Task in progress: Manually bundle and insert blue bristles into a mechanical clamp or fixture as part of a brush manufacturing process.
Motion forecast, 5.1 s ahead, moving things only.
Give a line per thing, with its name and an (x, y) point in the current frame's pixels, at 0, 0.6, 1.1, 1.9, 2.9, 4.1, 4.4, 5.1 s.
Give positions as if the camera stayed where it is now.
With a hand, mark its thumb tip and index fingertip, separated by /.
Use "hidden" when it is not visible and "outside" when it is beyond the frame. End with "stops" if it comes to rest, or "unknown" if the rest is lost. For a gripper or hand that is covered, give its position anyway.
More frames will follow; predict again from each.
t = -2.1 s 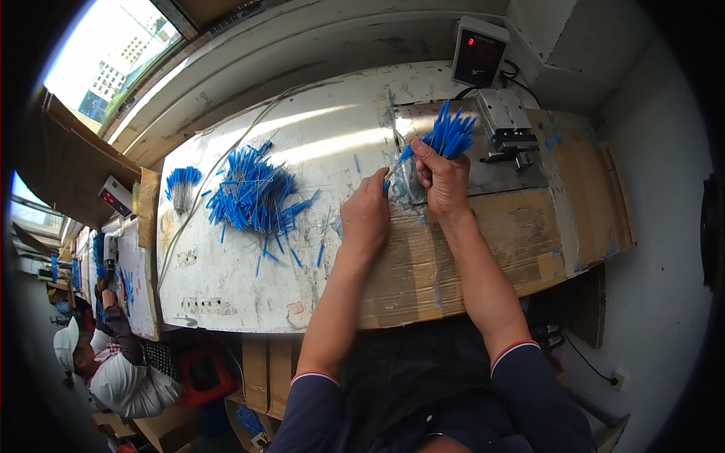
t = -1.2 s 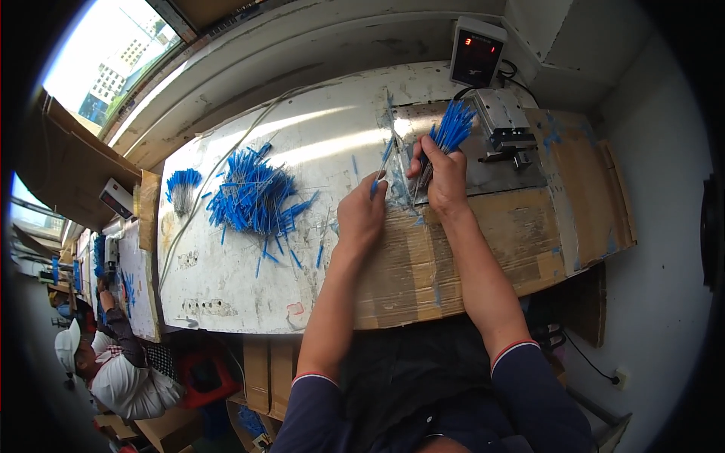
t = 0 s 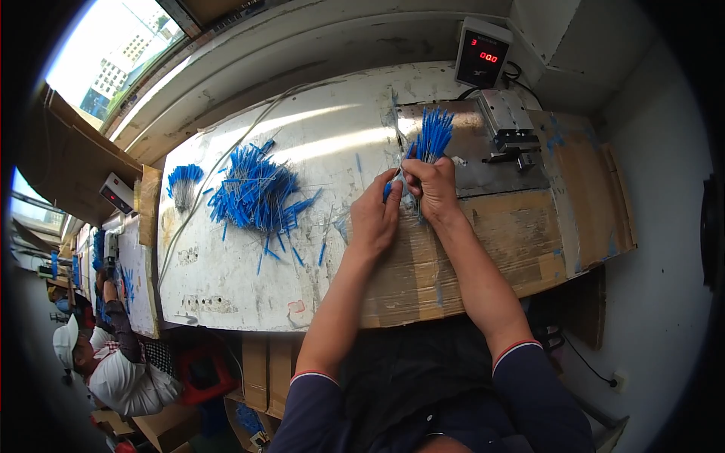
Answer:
bundle of blue bristles with metal pins: (432, 142) (468, 141) (409, 156) (447, 139) (394, 164) (385, 177) (387, 169) (364, 168)
left hand: (400, 186)/(394, 173) (387, 179)/(384, 171) (378, 181)/(370, 167) (381, 183)/(376, 172) (384, 185)/(374, 172) (411, 182)/(405, 149) (406, 179)/(406, 149) (316, 239)/(310, 240)
right hand: (406, 163)/(413, 163) (435, 147)/(440, 138) (394, 176)/(388, 174) (411, 148)/(411, 152) (386, 175)/(384, 168) (358, 203)/(359, 198) (363, 192)/(361, 186) (356, 182)/(351, 180)

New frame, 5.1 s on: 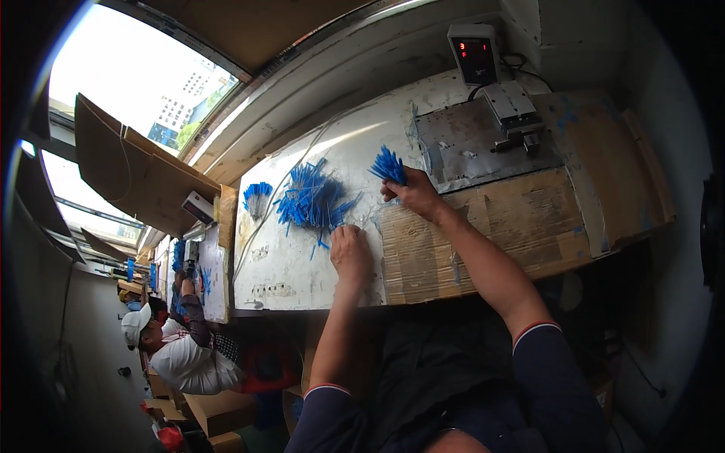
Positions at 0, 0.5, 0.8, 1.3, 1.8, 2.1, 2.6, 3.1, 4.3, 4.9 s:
bundle of blue bristles with metal pins: (392, 171) (398, 167) (381, 190) (402, 161) (399, 164) (400, 164) (398, 166) (395, 168) (406, 165) (401, 168)
left hand: (361, 233)/(357, 234) (356, 226)/(350, 227) (375, 197)/(369, 199) (333, 220)/(330, 214) (339, 221)/(333, 207) (338, 223)/(334, 217) (288, 213)/(291, 212) (321, 198)/(323, 194) (352, 184)/(354, 174) (368, 203)/(380, 184)

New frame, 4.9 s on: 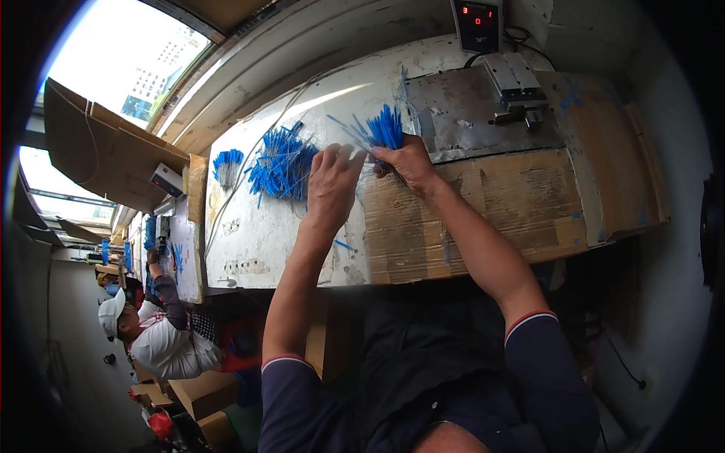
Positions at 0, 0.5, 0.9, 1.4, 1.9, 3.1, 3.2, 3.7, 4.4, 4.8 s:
bundle of blue bristles with metal pins: (387, 134) (383, 135) (385, 133) (389, 132) (379, 140) (374, 164) (371, 165) (375, 156) (389, 136) (383, 140)
left hand: (350, 172)/(363, 151) (342, 156)/(349, 138) (354, 175)/(359, 160) (345, 166)/(350, 159) (354, 148)/(365, 137) (371, 153)/(367, 126) (364, 151)/(360, 125) (374, 147)/(366, 120) (327, 236)/(326, 230) (308, 225)/(303, 222)
right hand: (374, 148)/(371, 147) (368, 157)/(369, 152) (372, 152)/(371, 148) (374, 146)/(376, 146) (369, 154)/(361, 147) (362, 187)/(361, 179) (360, 188)/(358, 180) (363, 173)/(364, 167) (375, 153)/(373, 152) (373, 156)/(371, 156)

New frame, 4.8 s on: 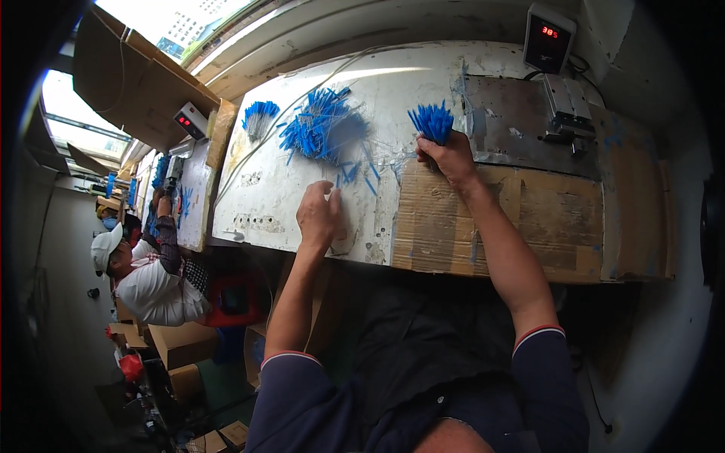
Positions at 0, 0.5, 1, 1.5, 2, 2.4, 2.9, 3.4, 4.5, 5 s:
bundle of blue bristles with metal pins: (434, 127) (429, 130) (422, 136) (421, 139) (447, 122) (408, 147) (417, 136) (422, 137) (441, 126) (435, 130)
left hand: (334, 193)/(330, 189) (320, 201)/(318, 203) (316, 191)/(314, 190) (386, 174)/(386, 174) (390, 185)/(388, 181) (367, 165)/(361, 156) (367, 171)/(358, 174) (383, 179)/(378, 181) (362, 168)/(367, 162) (376, 153)/(376, 149)
right hand: (420, 139)/(418, 140) (416, 142)/(415, 145) (409, 147)/(408, 150) (401, 156)/(398, 150) (419, 132)/(418, 130) (399, 159)/(403, 158) (408, 149)/(409, 153) (404, 149)/(403, 150) (423, 133)/(424, 139) (417, 139)/(417, 139)

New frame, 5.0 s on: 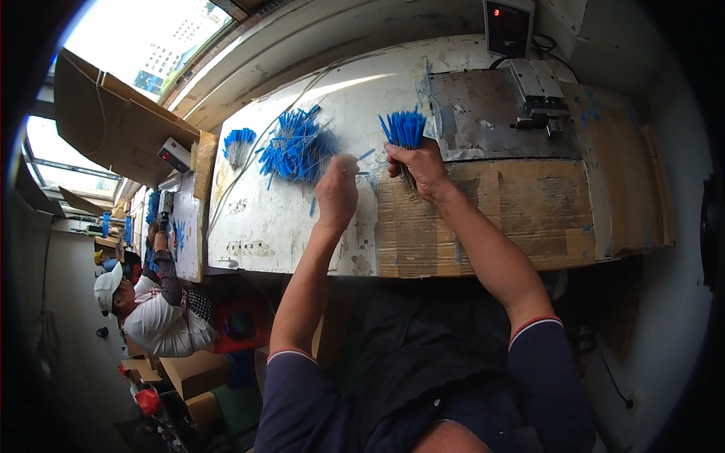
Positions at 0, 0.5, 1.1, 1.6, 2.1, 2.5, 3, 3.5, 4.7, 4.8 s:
bundle of blue bristles with metal pins: (404, 135) (404, 135) (407, 131) (453, 104) (429, 119) (424, 122) (417, 127) (410, 129) (394, 140) (397, 136)
left hand: (351, 166)/(350, 162) (384, 159)/(382, 154) (374, 153)/(377, 150) (397, 141)/(388, 138) (394, 144)/(387, 146) (395, 154)/(392, 153) (336, 191)/(333, 177) (335, 187)/(333, 185) (361, 180)/(362, 169) (370, 185)/(372, 176)
right hand: (388, 147)/(388, 147) (386, 149)/(387, 145) (389, 141)/(388, 140) (429, 110)/(428, 105) (409, 128)/(411, 126) (404, 132)/(406, 132) (400, 140)/(400, 141) (394, 144)/(394, 143) (385, 162)/(385, 159) (387, 159)/(387, 154)

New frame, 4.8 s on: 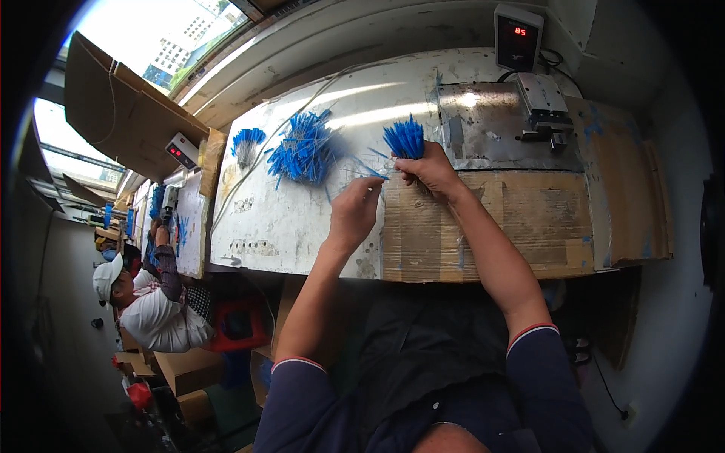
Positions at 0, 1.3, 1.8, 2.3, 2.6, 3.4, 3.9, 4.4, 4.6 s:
bundle of blue bristles with metal pins: (406, 144) (419, 137) (425, 135) (413, 140) (411, 140) (401, 153) (401, 159) (417, 149) (423, 145)
left hand: (378, 189)/(380, 181) (369, 180)/(373, 172) (372, 185)/(377, 177) (389, 142)/(390, 139) (396, 149)/(398, 138) (401, 169)/(395, 145) (404, 143)/(402, 120) (442, 165)/(438, 138) (438, 163)/(432, 144)
right hand: (395, 165)/(395, 161) (405, 152)/(404, 146) (408, 149)/(409, 144) (402, 153)/(398, 142) (398, 154)/(394, 145) (392, 170)/(388, 160) (390, 183)/(388, 173) (396, 176)/(397, 156) (399, 173)/(398, 151)

